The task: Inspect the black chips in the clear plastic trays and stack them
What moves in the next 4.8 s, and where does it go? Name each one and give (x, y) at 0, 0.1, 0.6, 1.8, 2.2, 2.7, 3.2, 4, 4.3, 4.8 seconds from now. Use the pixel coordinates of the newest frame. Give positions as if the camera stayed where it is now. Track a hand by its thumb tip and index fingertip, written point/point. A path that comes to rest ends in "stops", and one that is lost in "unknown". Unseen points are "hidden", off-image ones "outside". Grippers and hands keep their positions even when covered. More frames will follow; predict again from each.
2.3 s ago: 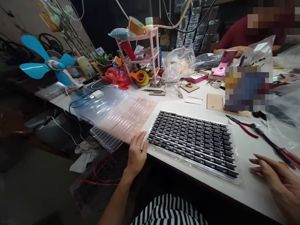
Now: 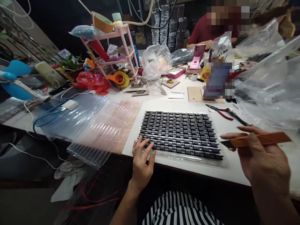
orange-handled blade: (257, 140) (232, 134) (163, 121) (197, 115) (242, 127) (159, 112) (157, 116) (158, 116) (156, 116) (224, 105)
left hand: (153, 152)/(155, 144) (153, 150)/(155, 142) (159, 154)/(158, 144) (156, 153)/(156, 142) (150, 140)/(150, 131) (155, 139)/(151, 128) (157, 139)/(152, 128) (159, 140)/(152, 128) (158, 139)/(153, 128) (167, 149)/(158, 127)
right hand: (244, 133)/(238, 128) (222, 130)/(214, 129) (158, 127)/(161, 109) (194, 115)/(204, 97) (238, 123)/(245, 109) (155, 115)/(158, 106) (153, 117)/(156, 109) (154, 116)/(157, 108) (152, 117)/(154, 109) (219, 103)/(227, 92)

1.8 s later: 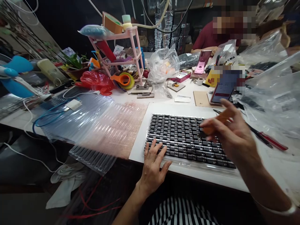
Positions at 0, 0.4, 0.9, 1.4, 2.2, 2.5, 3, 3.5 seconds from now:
orange-handled blade: (217, 122) (261, 136) (170, 116) (167, 120) (168, 120) (166, 121) (236, 112) (246, 118)
left hand: (167, 160)/(167, 147) (161, 145)/(160, 136) (165, 144)/(160, 133) (167, 144)/(161, 132) (169, 145)/(161, 132) (169, 144)/(161, 132) (179, 155)/(168, 132) (208, 166)/(200, 140)
right hand: (213, 121)/(220, 104) (258, 132)/(262, 117) (166, 119)/(168, 110) (162, 121)/(164, 113) (164, 120)/(166, 112) (162, 122)/(163, 113) (233, 110)/(239, 98) (247, 115)/(246, 107)

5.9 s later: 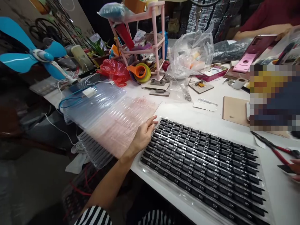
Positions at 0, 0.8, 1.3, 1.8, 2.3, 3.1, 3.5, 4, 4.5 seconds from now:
clear tray filled with black chips: (199, 164) (199, 164) (199, 164) (199, 164) (199, 164) (199, 164) (199, 164) (192, 157) (184, 149)
orange-handled blade: hidden hidden outside outside (298, 157) stops
empty clear plastic tray: (115, 125) (115, 125) (115, 125) (112, 125) (90, 123) (203, 170) (194, 163) (189, 155) (183, 147)
small white paper label: (259, 141) (259, 141) (259, 141) hidden hidden hidden hidden hidden (291, 149)
left hand: (154, 124)/(157, 116) (154, 124)/(157, 117) (148, 132)/(150, 124) (90, 152)/(92, 148) (92, 162)/(79, 149) (142, 150)/(144, 138) (148, 147)/(149, 135) (153, 137)/(153, 128) (192, 173)/(210, 169)

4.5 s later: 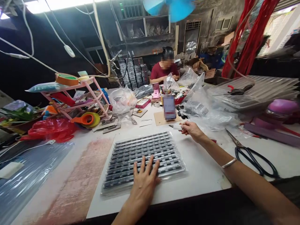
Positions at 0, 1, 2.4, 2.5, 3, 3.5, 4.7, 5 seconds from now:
clear tray filled with black chips: (142, 161) (135, 155) stops
empty clear plastic tray: (142, 161) (135, 155) stops
black pen: (200, 137) (200, 137) (199, 135) (198, 133) (211, 178) (202, 177) (219, 210) (198, 171)
small white paper label: (177, 127) (184, 152) (193, 169) (193, 169) (192, 168) (191, 170) (205, 188) (191, 160)
left hand: (153, 174)/(159, 161) (192, 179)/(189, 161) (191, 179)/(193, 174) (188, 174)/(190, 173) (190, 175)/(189, 175) (186, 168)/(191, 166) (180, 162)/(180, 163) (176, 158)/(179, 158)
right hand: (178, 125)/(179, 128) (188, 147)/(180, 143) (199, 137)/(200, 136) (202, 138)/(203, 137) (199, 163)/(196, 160) (198, 169)/(191, 165) (213, 193)/(209, 189) (195, 160)/(193, 159)

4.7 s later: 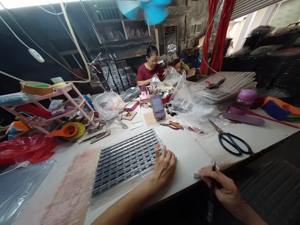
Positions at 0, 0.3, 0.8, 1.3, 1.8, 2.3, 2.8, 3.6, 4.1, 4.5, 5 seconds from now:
black pen: (211, 193) (191, 162) (200, 149) (197, 160) (206, 157) (196, 138) (193, 142) (198, 145) (196, 148) stops
small white paper label: (197, 176) (183, 153) (175, 151) stops
left hand: (173, 157)/(174, 158) (169, 154)/(172, 153) (179, 166)/(175, 156) (180, 171)/(175, 154) (179, 174)/(174, 155) (179, 172)/(175, 155) (181, 177)/(178, 159) stops
right hand: (205, 179)/(202, 176) (186, 152)/(185, 152) (190, 140)/(188, 141) (183, 151)/(179, 147) (188, 147)/(183, 142) (181, 137)/(178, 136) (177, 141)/(179, 146) (179, 147)/(179, 147) (180, 151)/(183, 155) stops

